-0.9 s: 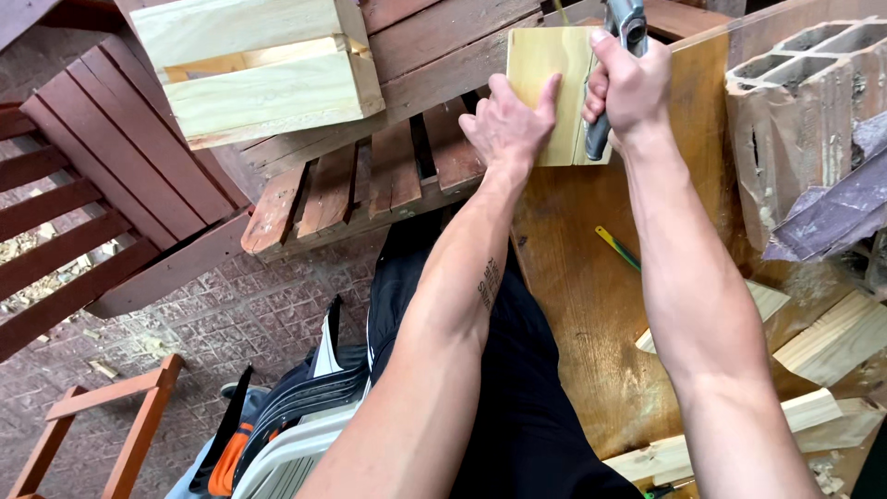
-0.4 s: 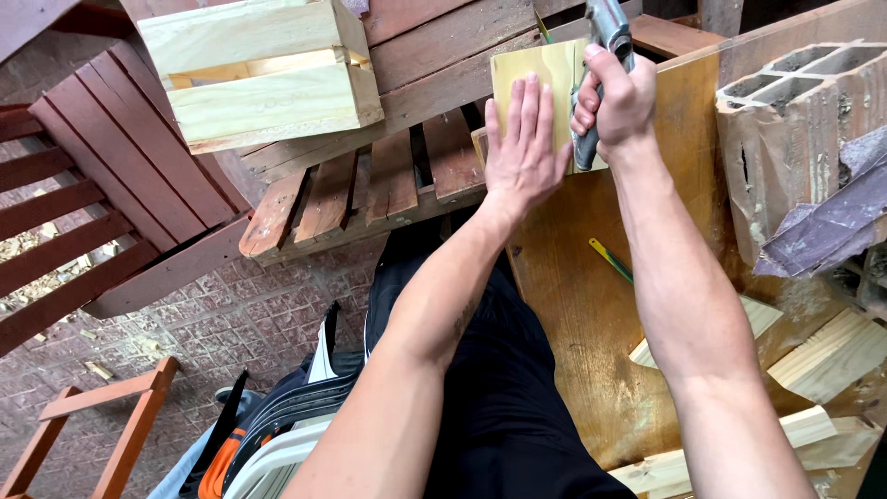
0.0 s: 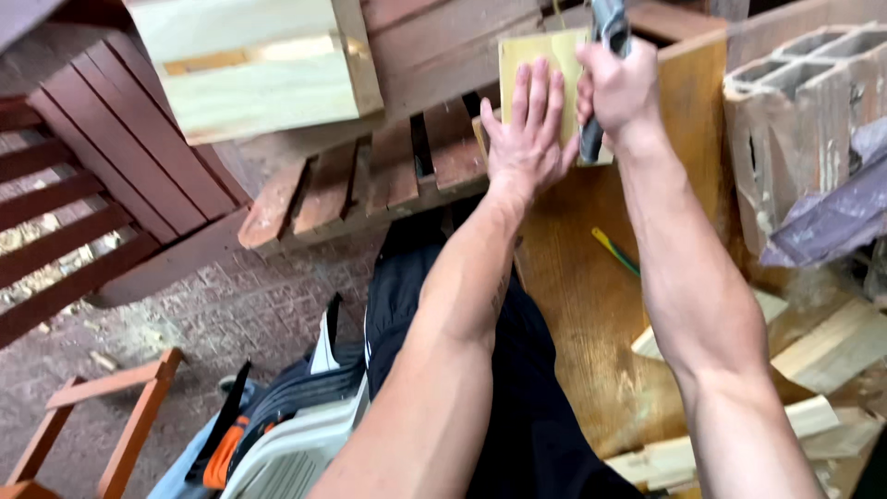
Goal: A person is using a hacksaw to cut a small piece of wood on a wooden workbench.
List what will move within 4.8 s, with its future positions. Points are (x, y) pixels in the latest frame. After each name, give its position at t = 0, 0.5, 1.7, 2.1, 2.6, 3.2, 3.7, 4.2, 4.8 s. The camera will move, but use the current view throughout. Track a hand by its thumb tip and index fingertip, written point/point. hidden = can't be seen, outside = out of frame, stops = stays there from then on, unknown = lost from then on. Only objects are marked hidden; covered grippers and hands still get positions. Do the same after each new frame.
gray metal hacksaw: (608, 28) (640, 47) (623, 21) (654, 49) (624, 47) (608, 47) (612, 26) (616, 49) (637, 82)
right hand: (579, 57)/(588, 87) (613, 78)/(619, 98) (596, 26)/(612, 62) (626, 88)/(637, 118) (593, 73)/(605, 105) (590, 54)/(594, 77) (583, 49)/(588, 78) (583, 85)/(587, 113) (602, 122)/(612, 145)

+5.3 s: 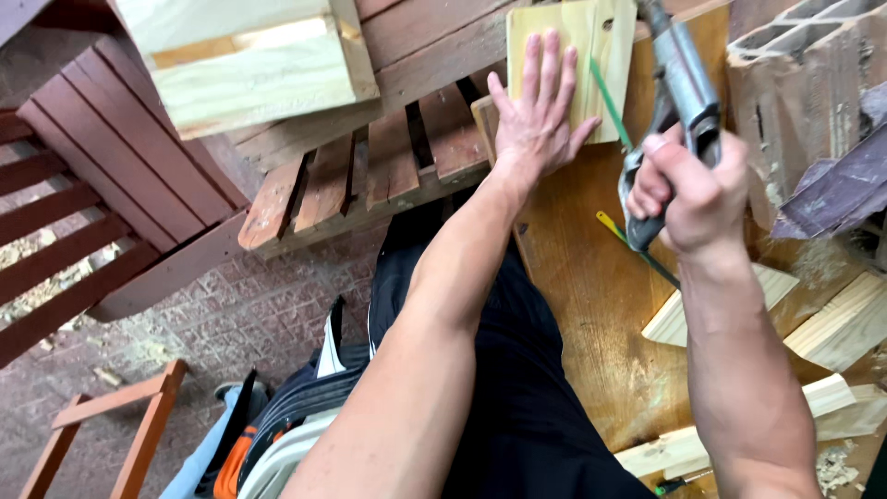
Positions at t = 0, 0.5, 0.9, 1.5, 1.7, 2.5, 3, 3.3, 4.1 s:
gray metal hacksaw: (681, 76) (653, 57) (643, 35) (605, 36) (615, 53) (602, 34) (609, 11) (610, 33) (605, 54)
small pale wooden board with a knot: (568, 73) (567, 77) (550, 59) (532, 51) (535, 60) (539, 73) (540, 65) (541, 60) (546, 57)
left hand: (602, 118)/(571, 46) (584, 112)/(568, 52) (579, 77)/(547, 21) (506, 61)/(487, 91) (512, 71)/(483, 84) (571, 134)/(559, 69) (572, 128)/(552, 61) stops
right hand: (653, 135)/(666, 158) (618, 119)/(626, 142) (614, 92)/(632, 120) (580, 115)/(593, 143) (582, 128)/(592, 163) (583, 93)/(594, 123) (584, 61)/(590, 97) (590, 80)/(590, 113) (591, 107)/(583, 130)

